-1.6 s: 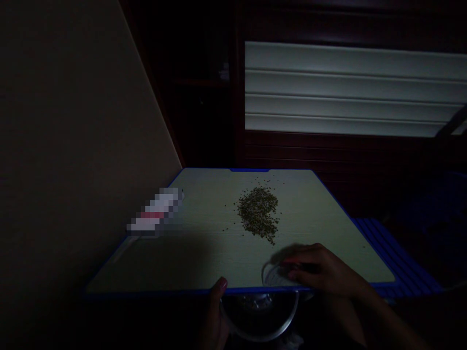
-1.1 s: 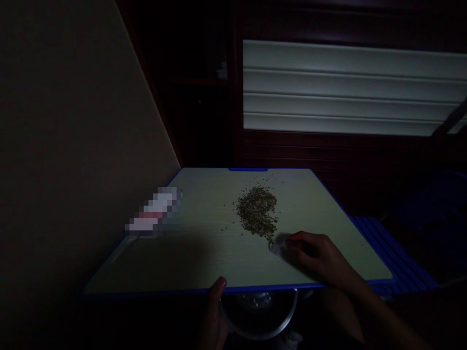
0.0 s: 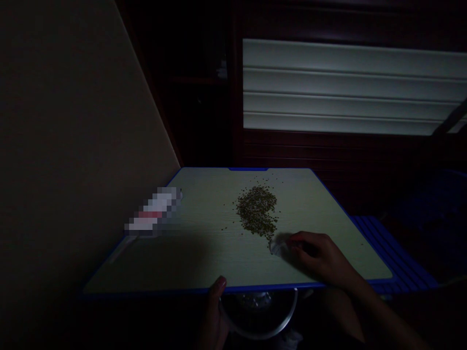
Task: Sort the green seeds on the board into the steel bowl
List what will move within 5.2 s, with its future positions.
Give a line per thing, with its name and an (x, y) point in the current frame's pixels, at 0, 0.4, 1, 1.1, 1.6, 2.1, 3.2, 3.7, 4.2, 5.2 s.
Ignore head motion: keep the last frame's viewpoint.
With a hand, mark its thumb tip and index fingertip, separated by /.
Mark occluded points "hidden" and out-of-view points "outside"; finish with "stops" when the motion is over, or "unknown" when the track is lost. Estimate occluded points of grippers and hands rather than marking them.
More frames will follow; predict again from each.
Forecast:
right hand: (294, 251)/(286, 246) (290, 255)/(282, 250) (288, 270)/(274, 256) (288, 272)/(274, 259) (288, 270)/(274, 260) (292, 245)/(283, 237) (287, 254)/(277, 245) (287, 265)/(273, 252) (275, 265)/(262, 252) (275, 271)/(261, 260)

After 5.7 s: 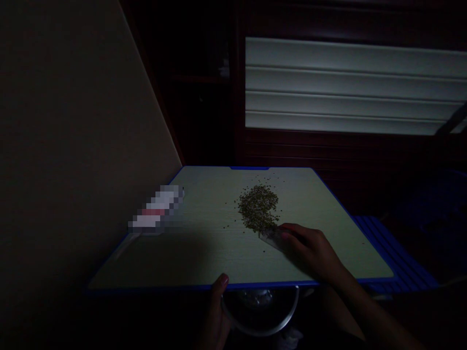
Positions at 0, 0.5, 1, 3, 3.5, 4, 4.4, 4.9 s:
right hand: (285, 236)/(278, 232) (281, 243)/(272, 240) (279, 251)/(267, 244) (293, 233)/(286, 228) (288, 236)/(280, 233) (283, 244)/(276, 242) (281, 252)/(274, 254) (279, 263)/(268, 260)

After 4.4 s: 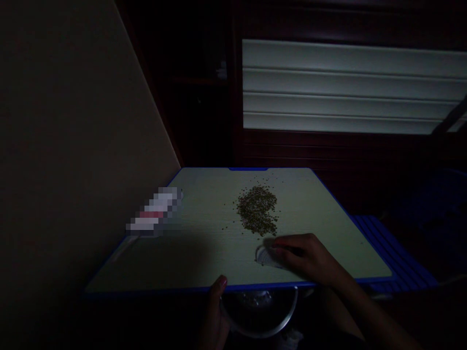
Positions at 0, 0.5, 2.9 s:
right hand: (279, 252)/(273, 255) (277, 264)/(266, 261) (275, 264)/(262, 254)

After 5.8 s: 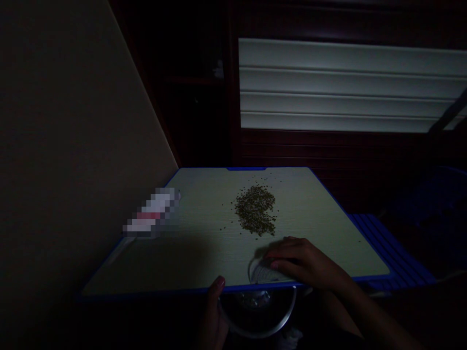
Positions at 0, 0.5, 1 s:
right hand: (273, 269)/(261, 260) (274, 263)/(262, 256) (294, 227)/(289, 226)

